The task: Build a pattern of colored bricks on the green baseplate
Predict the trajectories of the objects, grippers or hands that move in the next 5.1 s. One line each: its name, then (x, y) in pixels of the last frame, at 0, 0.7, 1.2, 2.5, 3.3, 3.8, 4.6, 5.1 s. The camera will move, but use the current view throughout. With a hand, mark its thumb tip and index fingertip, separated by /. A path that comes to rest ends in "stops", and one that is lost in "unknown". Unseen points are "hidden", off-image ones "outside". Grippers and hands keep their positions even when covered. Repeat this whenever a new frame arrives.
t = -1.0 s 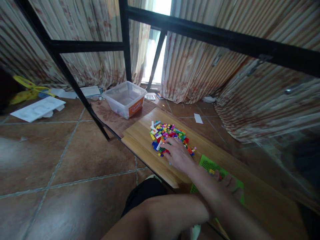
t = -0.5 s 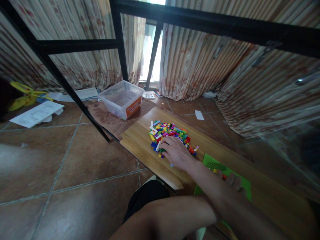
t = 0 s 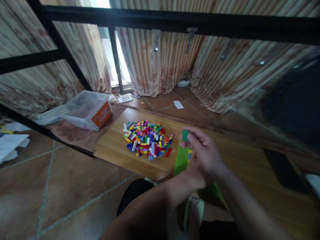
green square brick: (186, 135) (220, 157) (210, 161) (207, 161) stops
left hand: (215, 168)/(215, 160) (205, 169)/(205, 144) (199, 165)/(202, 146) (205, 165)/(203, 166) (206, 165)/(204, 165) (206, 165)/(204, 165) (204, 157)/(201, 160) (203, 159)/(200, 160)
right hand: (186, 135)/(182, 129) (220, 160)/(216, 154) (211, 163)/(207, 159) (209, 165)/(204, 161) (209, 165)/(204, 160) (208, 165)/(203, 161) (211, 162)/(208, 164) (210, 162)/(207, 164)

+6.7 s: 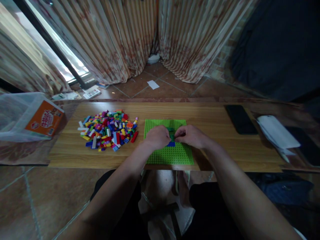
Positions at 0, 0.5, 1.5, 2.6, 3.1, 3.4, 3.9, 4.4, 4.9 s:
blue brick: hidden hidden hidden hidden hidden (82, 140) (156, 129) (172, 128) (170, 131)
left hand: (168, 140)/(169, 142) (169, 141)/(170, 142) (177, 146)/(171, 139) (81, 144)/(84, 140) (89, 151)/(91, 147) (86, 144)/(88, 144) (155, 129)/(156, 137) (166, 122)/(166, 131) (158, 129)/(162, 126)
right hand: (176, 141)/(175, 140) (176, 142)/(175, 139) (174, 141)/(175, 141) (176, 127)/(177, 130) (176, 129)/(177, 131) (174, 127)/(176, 130) (167, 131)/(164, 125) (176, 131)/(173, 129) (173, 133)/(170, 132)

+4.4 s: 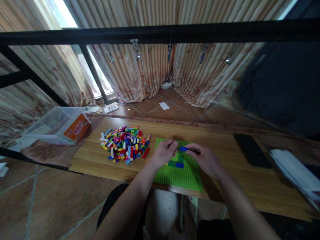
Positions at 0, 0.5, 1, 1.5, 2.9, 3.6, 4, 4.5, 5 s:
left hand: (178, 143)/(177, 151) (169, 148)/(173, 146) (173, 152)/(175, 149) (173, 151)/(175, 149) (177, 151)/(171, 142) stops

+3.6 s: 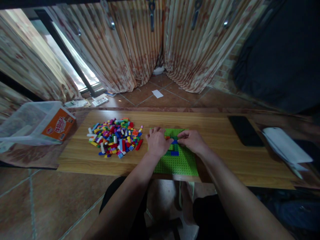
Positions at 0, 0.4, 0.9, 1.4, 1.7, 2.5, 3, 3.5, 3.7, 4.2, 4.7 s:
orange square brick: (135, 133) (135, 133) (135, 133) (135, 133) (135, 133) hidden hidden hidden hidden (170, 133) (184, 134)
left hand: (172, 139)/(165, 132) (172, 139)/(166, 133) (172, 139)/(166, 133) (170, 138)/(166, 132) (155, 128)/(154, 125) (144, 130)/(145, 130) (126, 132)/(132, 128) (132, 135)/(137, 135) (144, 129)/(149, 128) (172, 133)/(173, 130) (169, 135)/(171, 132)
right hand: (178, 141)/(177, 138) (178, 141)/(176, 137) (178, 143)/(176, 137) (179, 142)/(178, 136) (175, 145)/(176, 134) (179, 138)/(181, 130) (180, 136)/(182, 131) (181, 134)/(183, 130) (183, 129)/(182, 127) (169, 138)/(167, 133) (184, 139)/(182, 134)

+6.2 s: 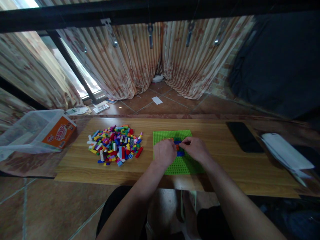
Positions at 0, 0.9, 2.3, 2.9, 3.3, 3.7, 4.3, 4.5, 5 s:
left hand: (173, 145)/(173, 148) (176, 146)/(173, 146) (175, 148)/(175, 149) (172, 152)/(172, 151) (153, 143)/(154, 141) (115, 145)/(116, 137) (123, 136)/(123, 131) (147, 139)/(149, 140) (167, 135)/(167, 144)
right hand: (180, 144)/(180, 145) (179, 145)/(178, 145) (180, 149)/(179, 147) (175, 151)/(176, 152) (173, 151)/(176, 151) (172, 149)/(175, 152) (179, 140)/(179, 142) (175, 139)/(174, 141) (164, 145)/(164, 139)

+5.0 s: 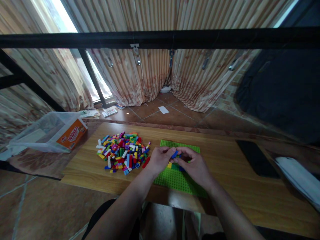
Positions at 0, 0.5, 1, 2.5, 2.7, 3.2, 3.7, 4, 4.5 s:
left hand: (178, 148)/(177, 157) (167, 147)/(168, 153) (167, 155)/(169, 156) (168, 159)/(170, 155) stops
right hand: (174, 158)/(174, 151) (180, 158)/(178, 152) (176, 160)/(174, 153) (175, 161)/(174, 153) (176, 160)/(174, 154) (175, 161)/(177, 154) (176, 160)/(176, 158) stops

